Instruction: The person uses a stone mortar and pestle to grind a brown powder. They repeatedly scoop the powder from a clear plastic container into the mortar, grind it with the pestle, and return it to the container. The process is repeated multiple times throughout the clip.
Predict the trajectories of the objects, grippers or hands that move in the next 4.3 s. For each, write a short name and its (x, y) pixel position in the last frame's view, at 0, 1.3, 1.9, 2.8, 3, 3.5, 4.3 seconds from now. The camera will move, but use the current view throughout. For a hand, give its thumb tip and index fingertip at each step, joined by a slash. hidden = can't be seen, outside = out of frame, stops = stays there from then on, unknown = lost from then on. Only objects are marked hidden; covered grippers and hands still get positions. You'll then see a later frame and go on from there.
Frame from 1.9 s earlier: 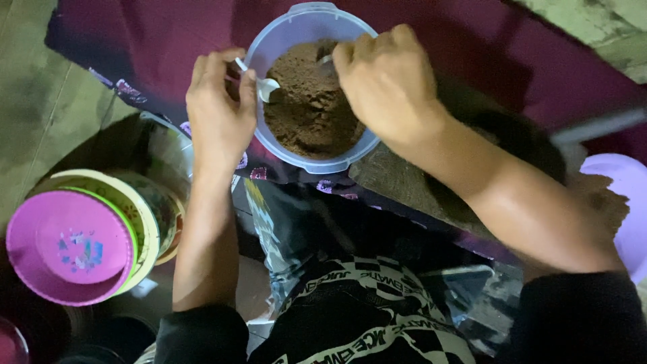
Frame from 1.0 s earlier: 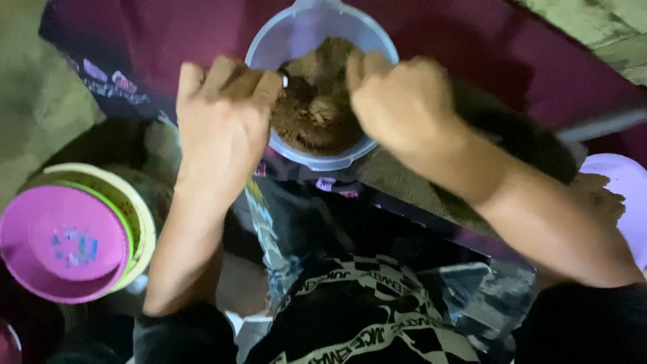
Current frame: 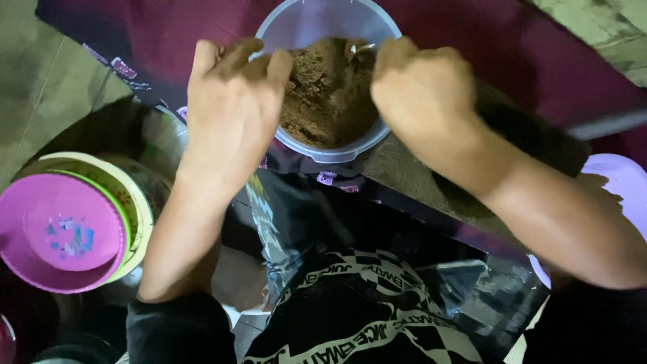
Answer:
metal spoon: (368, 47) (366, 51) (355, 95) (401, 79) (482, 113) (525, 171) (531, 182)
white plastic spoon: (258, 56) (283, 67) (310, 41) stops
left hand: (258, 72)/(273, 73) (282, 57)/(269, 36) (262, 64)/(283, 50) (294, 72)/(356, 40) (370, 83)/(435, 62) (460, 118)/(466, 82) (470, 125)/(478, 85)
right hand: (403, 67)/(402, 67) (399, 53)/(398, 57) (376, 83)/(379, 103) (443, 59)/(423, 78) (538, 104)/(510, 119) (559, 195)/(544, 178) (565, 204)/(546, 187)

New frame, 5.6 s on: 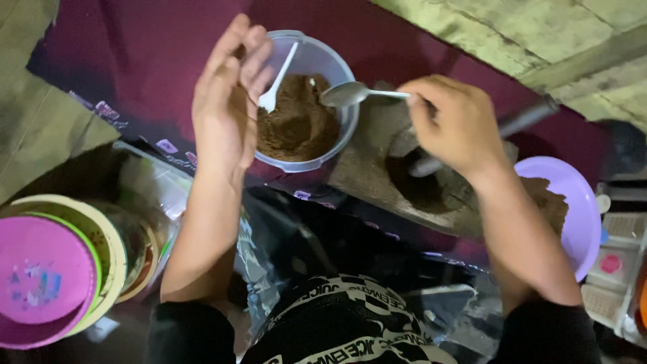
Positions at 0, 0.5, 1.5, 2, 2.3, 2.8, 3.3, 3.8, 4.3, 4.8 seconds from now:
metal spoon: (374, 93) (290, 104) (348, 86) (468, 153) (469, 160) (465, 165) (458, 165) (458, 165) (476, 148) (347, 86)
left hand: (236, 61)/(241, 23) (207, 65)/(204, 29) (254, 81)/(271, 48) (410, 137)/(416, 109) (401, 142)/(409, 114) (403, 142)/(410, 117) (401, 141)/(408, 117) (400, 139)/(409, 115) (400, 133)/(409, 110) (216, 74)/(240, 71)
right hand: (413, 97)/(398, 94) (315, 99)/(310, 111) (380, 68)/(367, 78) (493, 176)/(483, 150) (514, 191)/(489, 161) (497, 175)/(481, 155) (498, 189)/(478, 169) (495, 179)/(482, 183) (505, 172)/(497, 170) (391, 85)/(387, 93)

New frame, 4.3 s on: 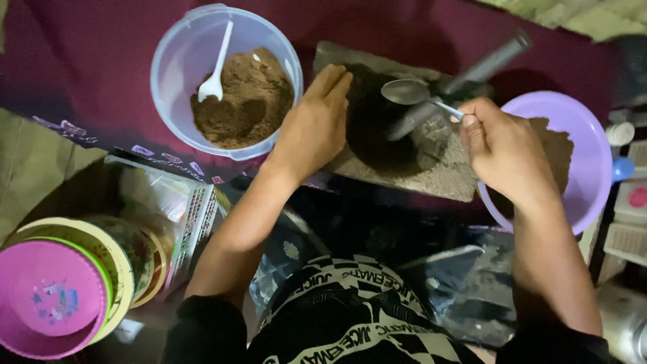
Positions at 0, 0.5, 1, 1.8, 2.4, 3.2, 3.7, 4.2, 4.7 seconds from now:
metal spoon: (435, 101) (273, 59) (241, 103) (244, 64) (435, 69) (432, 124) (438, 130) (434, 129) (433, 94)
left hand: (342, 101)/(349, 72) (103, 75)/(134, 66) (146, 106)/(163, 89) (92, 75)/(127, 36) (327, 54)/(388, 44) (372, 86)/(380, 63) (368, 87)/(380, 65) (366, 84)/(379, 63) (332, 73)/(350, 44)
right hand: (470, 122)/(462, 122) (318, 48)/(317, 58) (255, 93)/(258, 103) (266, 30)/(273, 60) (497, 49)/(472, 67) (473, 133)/(446, 118) (476, 148)/(462, 136) (470, 147)/(463, 147) (463, 120)/(448, 122)

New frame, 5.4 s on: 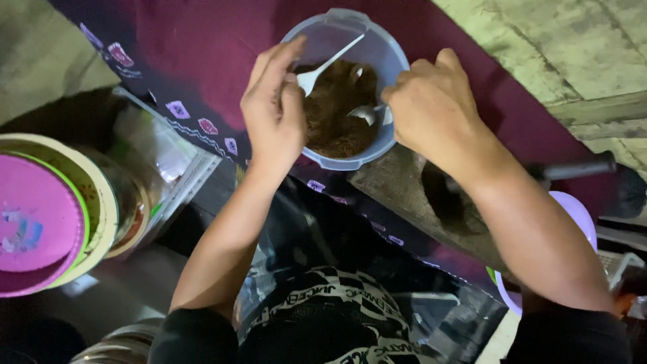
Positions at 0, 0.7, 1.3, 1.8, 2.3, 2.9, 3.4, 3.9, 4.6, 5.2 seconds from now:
metal spoon: (378, 109) (384, 110) (395, 86) (525, 145) (505, 189) (513, 199) (510, 202) (513, 196) (387, 100) (356, 118)
left hand: (287, 81)/(304, 42) (291, 63)/(306, 28) (295, 81)/(349, 58) (432, 97)/(462, 89) (474, 156)/(486, 127) (488, 164)/(498, 140) (485, 169)/(495, 146) (490, 169)/(497, 148) (277, 42)/(284, 10) (290, 63)/(307, 23)
right hand: (406, 110)/(398, 110) (411, 97)/(393, 106) (442, 67)/(413, 88) (579, 147)/(550, 144) (520, 220)/(518, 199) (526, 227)/(520, 210) (525, 230)/(518, 214) (530, 229)/(524, 210) (418, 99)/(413, 105) (375, 105)/(366, 120)

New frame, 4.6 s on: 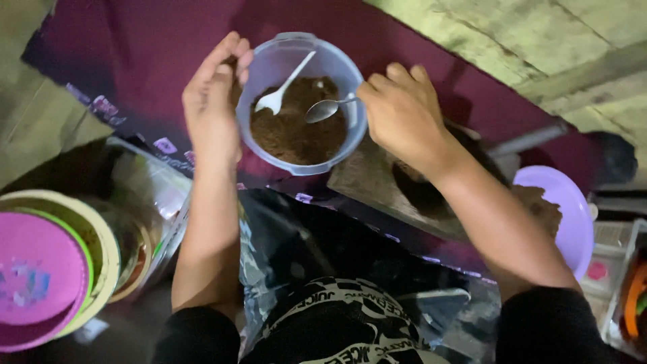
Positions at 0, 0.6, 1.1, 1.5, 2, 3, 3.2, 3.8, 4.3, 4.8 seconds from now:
metal spoon: (342, 102) (321, 124) (335, 83) (345, 79) (481, 123) (497, 172) (493, 166) (355, 101) (301, 119) (314, 111)
left hand: (227, 65)/(230, 39) (242, 82)/(249, 45) (223, 73)/(246, 43) (258, 87)/(310, 67) (390, 89)/(434, 82) (462, 154)/(453, 136) (457, 146)/(453, 133) (219, 65)/(259, 40) (199, 78)/(234, 47) (208, 73)/(241, 42)
right hand: (369, 96)/(366, 102) (336, 109)/(332, 125) (360, 62)/(353, 79) (373, 56)/(369, 75) (530, 116)/(505, 120) (535, 199)/(522, 175) (529, 182)/(520, 180) (387, 92)/(372, 99) (318, 107)/(325, 126) (333, 93)/(333, 115)

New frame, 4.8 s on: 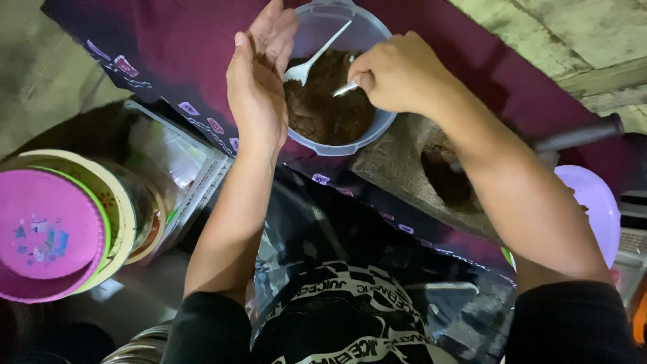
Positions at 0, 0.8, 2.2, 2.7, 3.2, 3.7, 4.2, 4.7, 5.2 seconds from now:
metal spoon: (343, 90) (445, 79) (543, 158) (400, 83) (347, 62) (347, 105) (381, 50) (433, 59) (557, 147)
left hand: (239, 38)/(276, 5) (352, 60)/(416, 55) (478, 117)/(494, 110) (265, 36)/(307, 10) (251, 34)/(279, 2) (267, 37)/(289, 6) (261, 24)/outside (333, 47)/(400, 40) (501, 85)/(518, 88)
right hand: (366, 71)/(363, 95) (484, 62)/(468, 60) (571, 183)/(557, 169) (442, 81)/(418, 80) (372, 86)/(339, 76) (359, 92)/(349, 97) (417, 30)/(387, 48) (480, 39)/(445, 47) (604, 155)/(575, 144)

